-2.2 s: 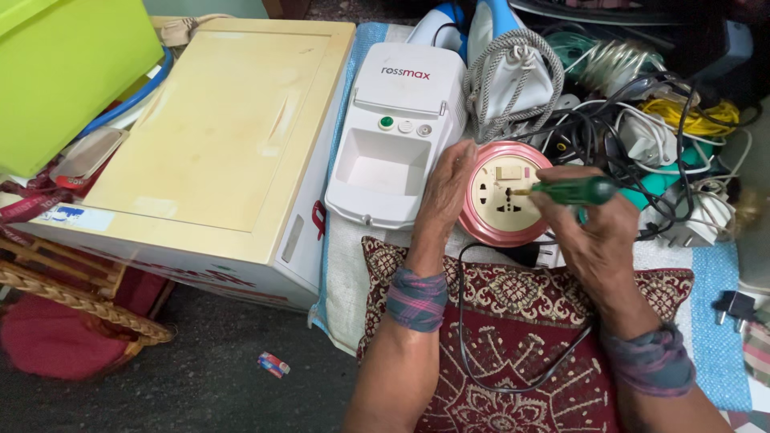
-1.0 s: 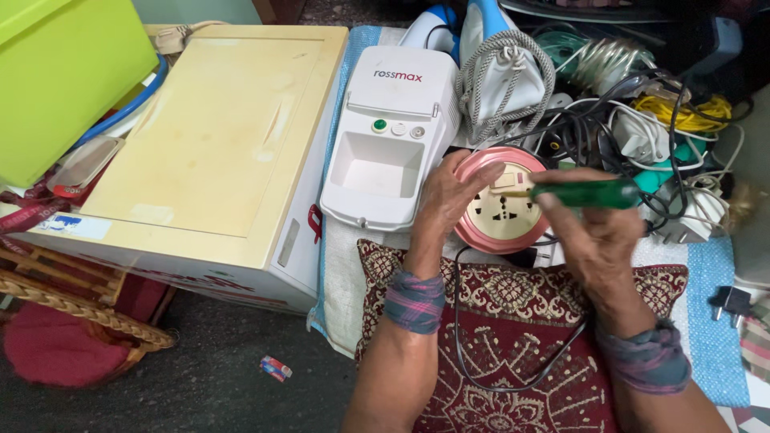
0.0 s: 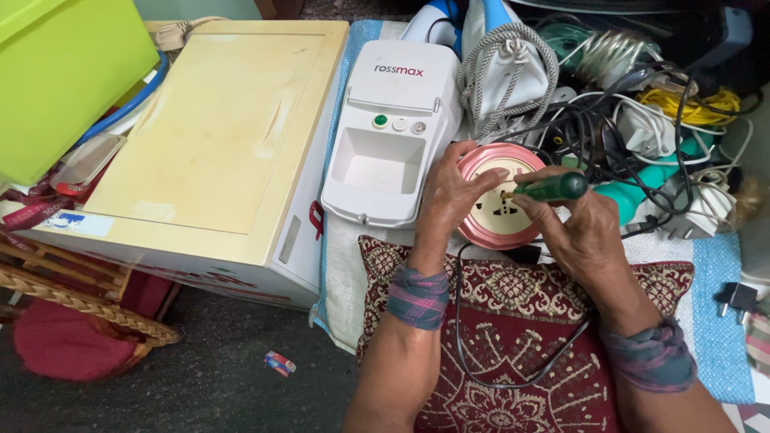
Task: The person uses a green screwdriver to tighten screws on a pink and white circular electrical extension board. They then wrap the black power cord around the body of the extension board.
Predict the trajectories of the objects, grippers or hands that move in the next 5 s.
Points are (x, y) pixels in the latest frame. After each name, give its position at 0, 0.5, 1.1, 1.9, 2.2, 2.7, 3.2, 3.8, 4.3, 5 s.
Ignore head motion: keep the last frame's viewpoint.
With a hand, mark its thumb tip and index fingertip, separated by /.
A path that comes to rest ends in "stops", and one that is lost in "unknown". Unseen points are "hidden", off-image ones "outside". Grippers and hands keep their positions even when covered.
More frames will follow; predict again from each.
green screwdriver: (549, 188) (604, 183) (597, 187) (587, 192) (580, 191) (573, 200) (568, 196) (575, 207) (565, 205) (557, 199)
left hand: (508, 175)/(473, 145) (509, 173)/(474, 147) (511, 181)/(471, 147) (489, 156)/(473, 148) (481, 152)/(472, 148) (477, 150)/(473, 143) stops
right hand: (521, 201)/(535, 179) (573, 178)/(581, 173) (562, 192)/(579, 181) (553, 201)/(560, 184) (548, 199)/(560, 179) (541, 208)/(548, 193) (535, 210)/(547, 191) (537, 210)/(556, 185) (531, 208)/(549, 185) (531, 201)/(548, 177)

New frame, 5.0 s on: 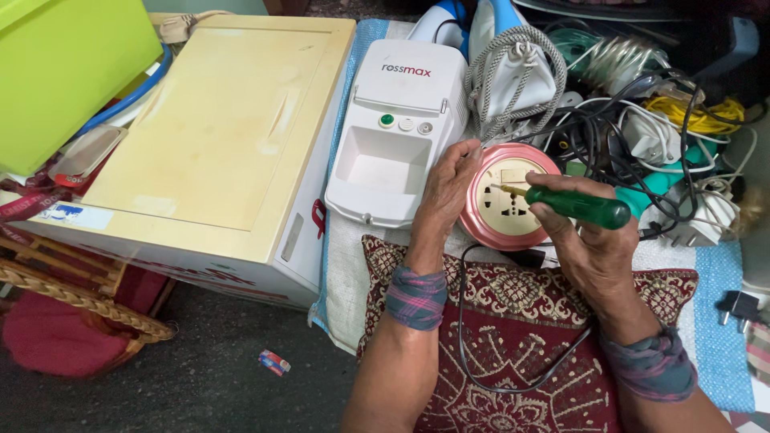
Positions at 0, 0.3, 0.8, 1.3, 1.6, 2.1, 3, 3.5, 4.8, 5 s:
green screwdriver: (565, 202) (547, 199) (573, 201) (581, 200) (575, 195) (554, 205) (560, 209) (589, 201) (612, 195) (613, 194)
left hand: (480, 152)/(479, 144) (481, 148)/(480, 140) (500, 169)/(476, 142) (494, 166)/(477, 141) (493, 163)/(475, 140) (492, 162)/(475, 140) (492, 161)/(473, 138) (491, 161)/(471, 139) (501, 170)/(479, 143) (498, 169)/(478, 143)
right hand: (538, 204)/(557, 180) (521, 209)/(528, 187) (539, 205)/(540, 196) (547, 202)/(562, 190) (542, 201)/(552, 189) (528, 215)/(536, 204) (530, 211)/(567, 205) (559, 203)/(561, 191) (585, 196)/(612, 194) (576, 193)/(600, 185)

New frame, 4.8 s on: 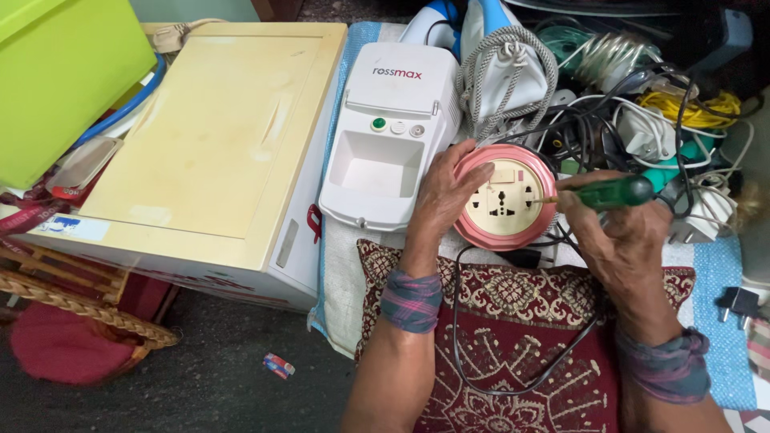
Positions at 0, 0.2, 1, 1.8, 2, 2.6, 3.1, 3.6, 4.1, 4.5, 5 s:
green screwdriver: (599, 192) (600, 192) (584, 187) (555, 193) (553, 203) (559, 204) (586, 195) (566, 204) (545, 210) (569, 208) (560, 216)
left hand: (493, 170)/(471, 145) (490, 170)/(470, 144) (493, 170)/(470, 141) (485, 163)/(466, 139) (481, 161)/(467, 141) (479, 160)/(467, 140) (493, 171)/(467, 143) stops
right hand: (573, 194)/(598, 191) (565, 191)/(586, 183) (550, 191)/(556, 181) (528, 204)/(527, 191) (521, 208)/(546, 191) (525, 202)/(539, 184) (556, 196)/(559, 179) (534, 209)/(557, 194) (519, 218)/(522, 208) (537, 213)/(555, 203) (524, 221)/(548, 218)

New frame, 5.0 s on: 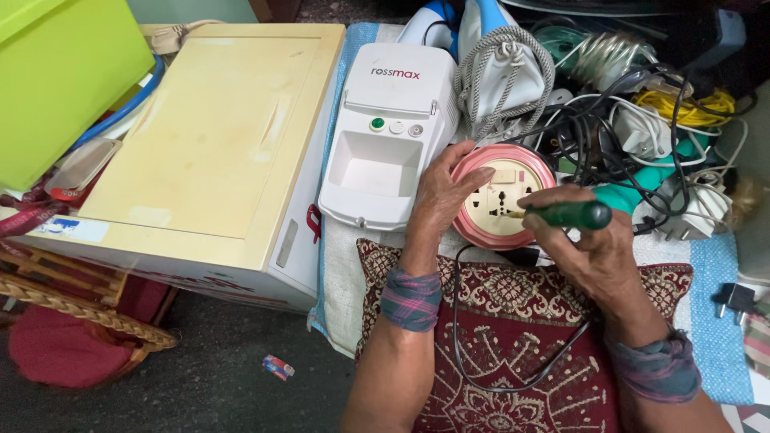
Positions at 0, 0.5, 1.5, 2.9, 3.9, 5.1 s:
green screwdriver: (561, 214) (573, 212) (593, 186) (574, 205) (611, 198) (564, 211)
left hand: (495, 173)/(470, 145) (496, 172)/(470, 146) (487, 163)/(467, 137) (500, 180)/(474, 146) (500, 167)/(471, 144) (494, 170)/(475, 160)
right hand: (525, 220)/(550, 216) (540, 209)/(564, 199) (560, 189)/(563, 177) (545, 210)/(545, 199) (577, 193)/(578, 188) (531, 213)/(539, 199)

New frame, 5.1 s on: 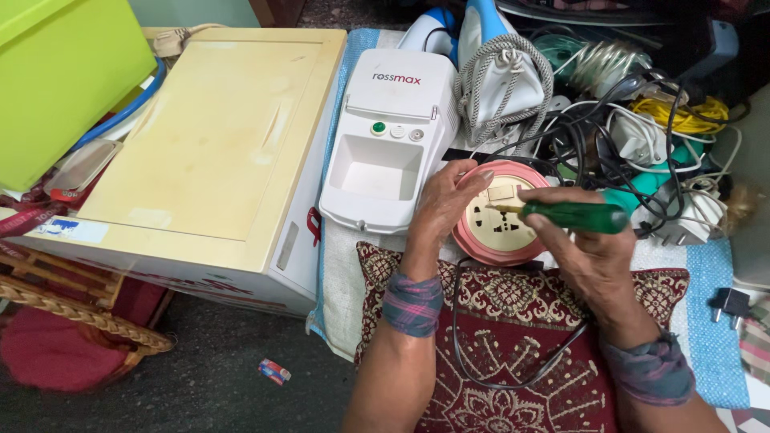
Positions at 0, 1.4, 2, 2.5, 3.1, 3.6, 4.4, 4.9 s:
green screwdriver: (562, 214) (601, 206) (626, 199) (636, 200) (610, 214) (604, 210) (563, 206) (543, 215)
pink and white round extension board: (500, 213) (506, 204) (503, 192) (504, 193) (502, 186) (503, 184) (504, 186) (502, 191)
left hand: (493, 174)/(474, 164) (499, 171)/(478, 155) (488, 165)/(467, 141) (491, 166)/(470, 142) (482, 157)/(463, 138) (480, 156)/(462, 137) (478, 159)/(461, 143) (495, 169)/(459, 148)
right hand: (530, 216)/(538, 202) (564, 208)/(572, 196) (589, 190)/(595, 182) (597, 190)/(615, 177) (572, 204)/(596, 195) (562, 203)/(580, 195) (532, 217)/(543, 202) (518, 224)/(521, 211)

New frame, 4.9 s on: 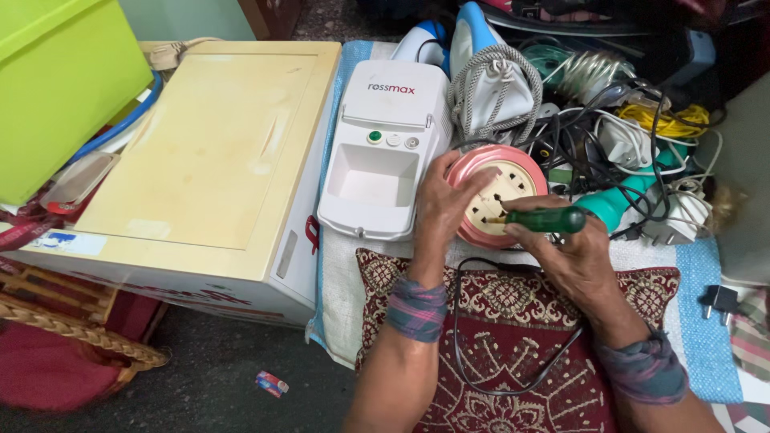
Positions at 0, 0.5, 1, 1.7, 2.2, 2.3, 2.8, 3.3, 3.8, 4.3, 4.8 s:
green screwdriver: (538, 220) (612, 213) (616, 216) (615, 216) (614, 213) (613, 212) (578, 223) (541, 230) (565, 226) (559, 225) (564, 215)
pink and white round extension board: (497, 197) (502, 204) (498, 206) (501, 212) (501, 212) (500, 213) (499, 213) (500, 213) (493, 188) stops
left hand: (489, 176)/(454, 157) (494, 188)/(465, 157) (492, 184)/(457, 168) (493, 191)/(469, 162) (499, 190)/(464, 167) (481, 175)/(465, 164) (488, 187)/(469, 168) (486, 185)/(472, 167) (471, 166)/(454, 147) stops
right hand: (513, 229)/(516, 216) (577, 212)/(586, 195) (580, 210)/(588, 198) (582, 211)/(588, 199) (581, 208)/(585, 199) (579, 207)/(580, 201) (541, 224)/(556, 211) (511, 239)/(521, 220) (535, 231)/(559, 210) (531, 230)/(549, 207) (538, 218)/(560, 198)

